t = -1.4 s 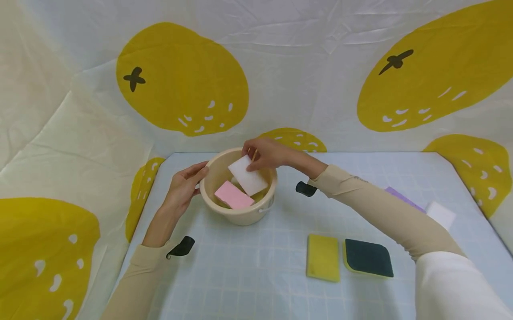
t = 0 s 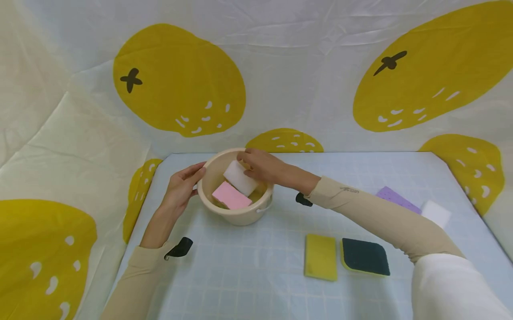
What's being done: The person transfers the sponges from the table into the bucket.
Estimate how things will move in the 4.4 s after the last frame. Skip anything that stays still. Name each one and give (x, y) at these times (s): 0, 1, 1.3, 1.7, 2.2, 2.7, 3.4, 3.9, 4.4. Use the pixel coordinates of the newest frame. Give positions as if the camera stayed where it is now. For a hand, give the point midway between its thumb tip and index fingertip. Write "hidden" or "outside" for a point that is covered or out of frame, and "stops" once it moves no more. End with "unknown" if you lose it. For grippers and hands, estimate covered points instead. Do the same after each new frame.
right hand: (239, 167) (264, 169) (273, 175) (282, 186) (293, 201) (299, 222) (308, 250) (316, 257) (320, 258)

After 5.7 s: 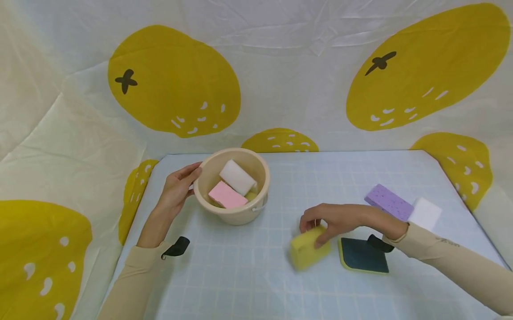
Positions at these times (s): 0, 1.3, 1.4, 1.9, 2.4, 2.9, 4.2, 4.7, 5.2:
yellow sponge: (310, 247) (290, 212) (288, 208) (279, 188) (268, 175) (253, 168) (226, 181) (225, 189) (227, 190)
right hand: (310, 243) (299, 206) (298, 202) (289, 184) (278, 171) (261, 163) (231, 177) (230, 187) (234, 181)

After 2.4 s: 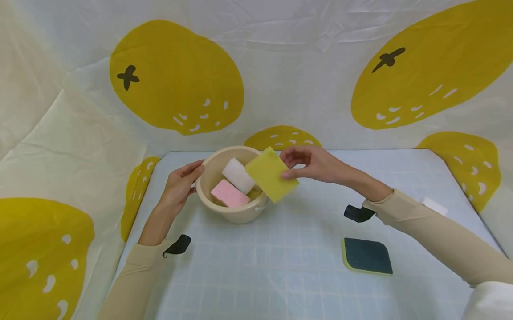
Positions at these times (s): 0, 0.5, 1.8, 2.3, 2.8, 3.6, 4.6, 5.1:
yellow sponge: (272, 174) (257, 166) (229, 179) (227, 188) stops
right hand: (282, 170) (265, 162) (234, 175) (233, 186) (237, 180) (256, 176) (293, 178) (313, 183)

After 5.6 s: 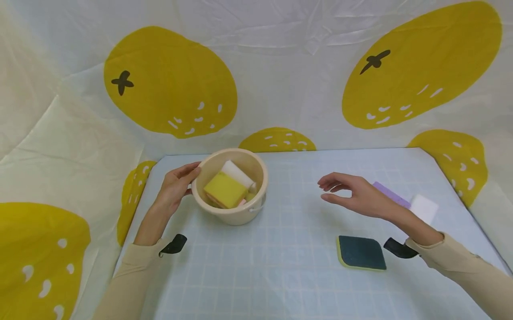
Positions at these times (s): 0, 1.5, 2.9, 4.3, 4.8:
dark green and yellow scouring sponge: (362, 252) (362, 252) (358, 247) (326, 207) (313, 196)
right hand: (322, 195) (350, 240) (354, 234) (329, 192) (317, 180)

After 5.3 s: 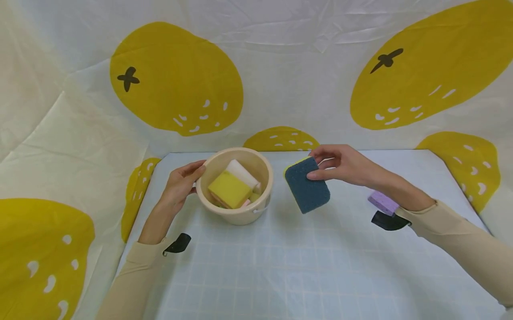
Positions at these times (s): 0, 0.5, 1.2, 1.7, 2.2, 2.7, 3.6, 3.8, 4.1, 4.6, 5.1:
dark green and yellow scouring sponge: (307, 185) (290, 173) (262, 165) (248, 169) (244, 182) stops
right hand: (312, 168) (295, 157) (266, 150) (250, 155) (241, 170) (236, 172) (249, 167) (256, 165) (268, 163) (285, 163) (305, 166)

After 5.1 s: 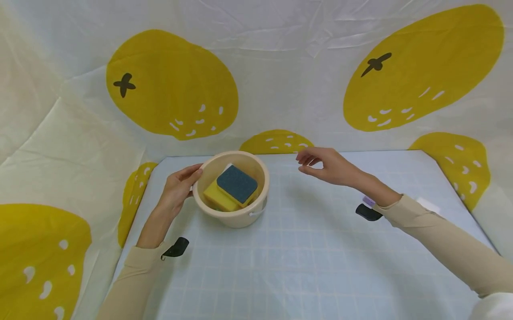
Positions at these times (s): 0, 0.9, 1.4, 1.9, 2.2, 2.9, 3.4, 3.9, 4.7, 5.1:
purple sponge: (369, 202) (369, 202) (369, 202) (369, 202) (369, 202) (369, 202) (369, 202) (392, 205) (396, 212) (393, 207)
right hand: (299, 168) (329, 176) (350, 179) (372, 182) (379, 184) (390, 189) (390, 195) (389, 196) (393, 196) (394, 190)

